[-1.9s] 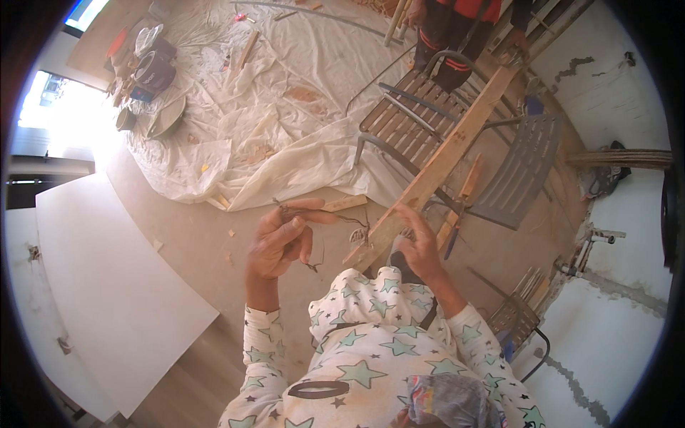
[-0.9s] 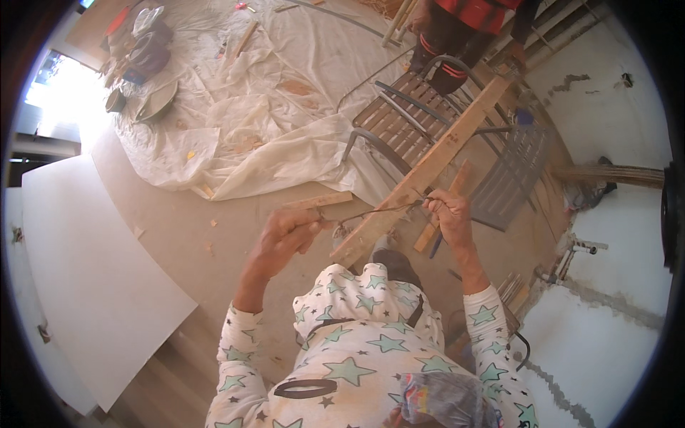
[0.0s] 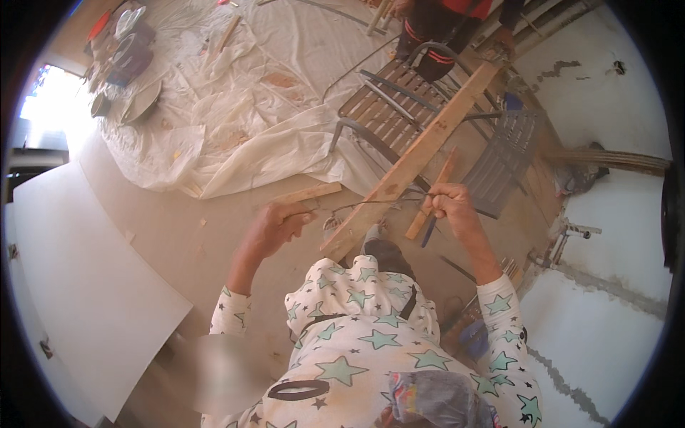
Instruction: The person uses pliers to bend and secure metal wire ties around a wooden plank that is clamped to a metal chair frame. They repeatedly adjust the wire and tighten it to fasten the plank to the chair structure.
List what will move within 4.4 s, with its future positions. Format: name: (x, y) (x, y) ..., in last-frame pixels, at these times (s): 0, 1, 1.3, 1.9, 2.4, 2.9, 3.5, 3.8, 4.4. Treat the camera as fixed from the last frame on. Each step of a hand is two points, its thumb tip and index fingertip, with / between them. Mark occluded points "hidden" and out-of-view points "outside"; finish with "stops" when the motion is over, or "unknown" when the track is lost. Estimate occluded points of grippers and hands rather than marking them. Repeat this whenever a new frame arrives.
metal tie wire: (366, 201) (372, 182) (377, 186) (385, 210) (405, 225) (392, 265) (374, 216) (381, 195) (361, 194)
left hand: (306, 216)/(311, 217) (299, 238)/(304, 226) (290, 232)/(298, 226) (294, 212)/(300, 205) (361, 190)/(365, 184) (330, 201)/(329, 191) (315, 195)/(314, 191) (326, 168)/(324, 161) (350, 139)/(338, 137)
right hand: (432, 200)/(425, 204) (479, 168)/(471, 170) (487, 168)/(484, 168) (482, 230)/(481, 231) (479, 312)/(475, 312) (470, 352)/(466, 353) (425, 294)/(420, 294) (406, 277)/(402, 277) (394, 257)/(389, 259)

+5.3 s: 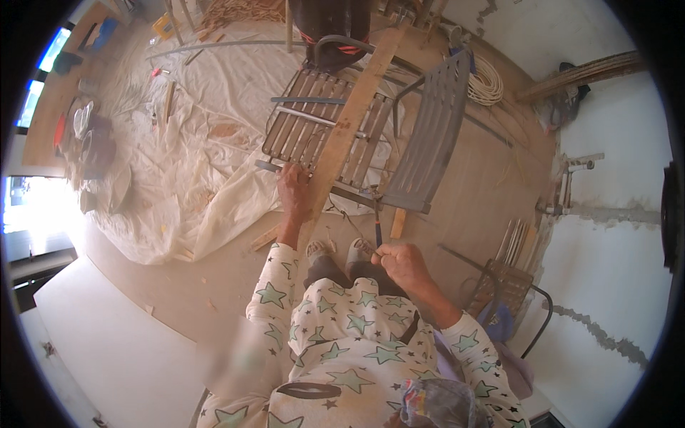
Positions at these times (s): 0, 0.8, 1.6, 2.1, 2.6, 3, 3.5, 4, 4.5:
metal tie wire: (334, 208) (331, 219) (314, 172) (323, 192) (323, 194) (328, 199) (334, 204) (340, 175) (329, 197)
left hand: (305, 171)/(302, 172) (325, 197)/(324, 182) (335, 190)/(327, 191) (320, 186)/(316, 189) (311, 184)/(304, 190) (318, 188)/(311, 194) (327, 193)/(318, 197) (323, 196)/(324, 191) (318, 194)/(320, 191)
right hand: (383, 259)/(378, 261) (344, 230)/(346, 230) (305, 146)/(307, 143) (338, 197)/(342, 193) (336, 187)/(339, 190) (349, 200)/(354, 203) (348, 222)/(350, 222) (316, 226)/(320, 228) (360, 153)/(355, 146)

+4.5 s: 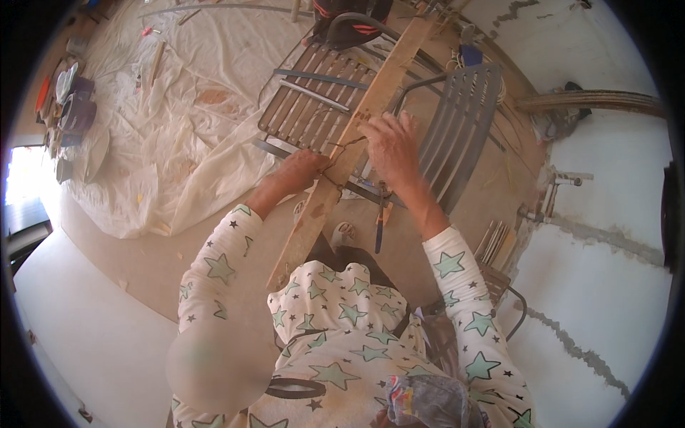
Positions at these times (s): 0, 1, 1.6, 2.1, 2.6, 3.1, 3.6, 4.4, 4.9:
blue-handled pliers: (381, 223) (381, 223) (381, 223) (381, 223) (380, 215) (384, 215) (416, 245) (430, 219) (431, 141)
left hand: (317, 172)/(319, 169) (323, 161)/(320, 161) (313, 181)/(318, 167) (324, 186)/(326, 170) (317, 167)/(321, 170) (309, 176)/(315, 166) (336, 228)/(340, 206) (375, 276)/(390, 253) (325, 222)/(300, 196)
right hand: (372, 136)/(367, 129) (306, 239)/(310, 234) (312, 218)/(306, 224) (321, 197)/(301, 199) (375, 232)/(383, 223) (374, 223)/(373, 226) (407, 259)/(402, 251) (425, 257)/(407, 224) (445, 185)/(414, 138)

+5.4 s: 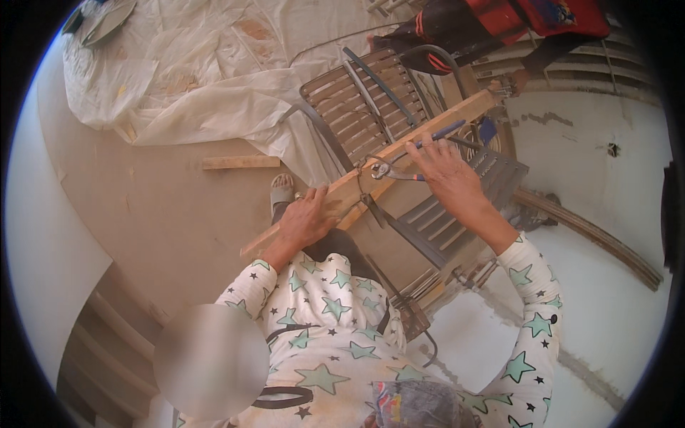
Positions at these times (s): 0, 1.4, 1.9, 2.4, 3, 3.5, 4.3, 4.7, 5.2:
metal tie wire: (360, 175) (362, 184) (367, 184) (366, 189) (365, 191) (363, 194) (366, 193) (372, 190) (372, 192)
blue-handled pliers: (415, 163) (406, 176) (411, 188) (412, 211) (405, 226) (415, 242) (414, 196) (422, 211) (401, 237)
left hand: (336, 222)/(324, 185) (341, 228)/(329, 200) (343, 228)/(331, 207) (348, 234)/(334, 210) (368, 237)/(374, 191) (407, 233)/(428, 210) (359, 237)/(344, 186) (349, 224)/(348, 196) (346, 228)/(345, 205)
right hand: (429, 171)/(416, 143) (415, 177)/(413, 157) (429, 193)/(424, 182) (423, 239)/(416, 235) (412, 239)/(398, 248) (417, 247)/(422, 243) (444, 206)/(445, 198) (448, 236)/(443, 238) (415, 272)/(404, 262)

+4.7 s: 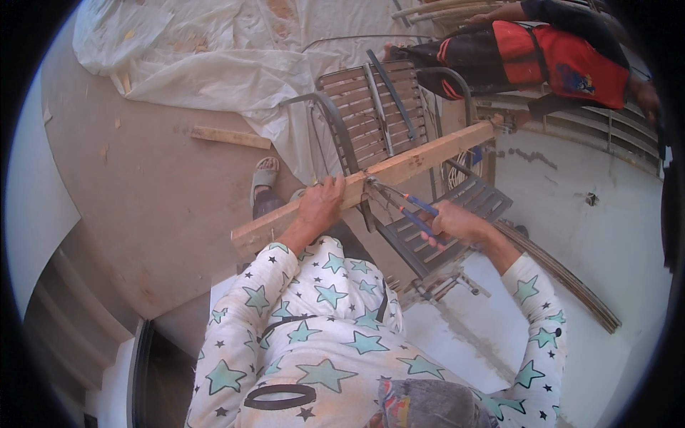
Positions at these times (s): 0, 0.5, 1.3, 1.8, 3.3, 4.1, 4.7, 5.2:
blue-handled pliers: (408, 205) (382, 227) (373, 229) (379, 239) (414, 221) (413, 203) (410, 204) (397, 224)
left hand: (333, 206)/(338, 179) (330, 210)/(334, 187) (332, 220)/(336, 178) (384, 238)/(418, 215) (401, 219)/(424, 195) (400, 218)/(413, 180) (356, 216)/(363, 171) (359, 211)/(365, 169)
right hand: (431, 231)/(426, 233) (392, 262)/(382, 251) (378, 267)/(365, 252) (397, 258)/(374, 252) (431, 232)/(418, 227) (436, 209)/(434, 196) (440, 224)/(435, 224) (416, 256)/(401, 248)

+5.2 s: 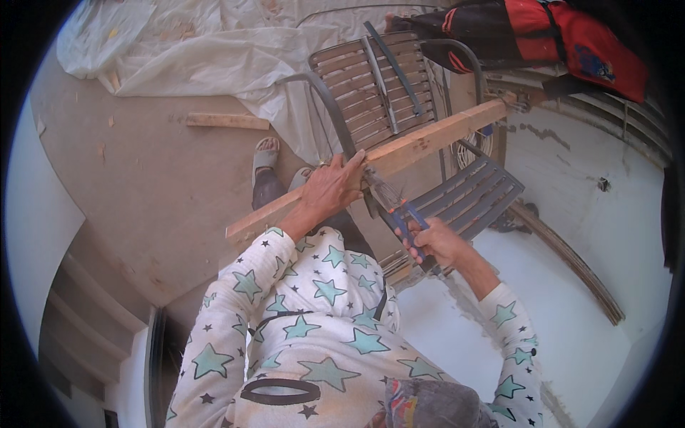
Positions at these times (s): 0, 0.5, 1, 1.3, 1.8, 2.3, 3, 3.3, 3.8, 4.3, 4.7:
blue-handled pliers: (397, 210) (380, 216) (375, 219) (375, 218) (386, 213) (403, 234) (421, 210) (424, 197) (423, 222) (413, 225) (425, 206)
left hand: (357, 196)/(362, 151) (352, 195)/(358, 154) (350, 194)/(356, 154) (351, 194)/(356, 154) (357, 202)/(365, 155) (405, 221)/(434, 202) (415, 207)/(418, 199) (415, 204)/(418, 197) (407, 217)/(431, 195) (404, 218)/(420, 207) (416, 209)/(422, 192)
right hand: (416, 245)/(401, 235) (389, 253)/(377, 238) (383, 254)/(370, 238) (381, 253)/(370, 238) (397, 249)/(384, 238) (420, 233)/(401, 233) (433, 225)/(440, 197) (440, 213)/(448, 211) (444, 209)/(421, 234) (442, 213)/(412, 239) (437, 213)/(444, 197)

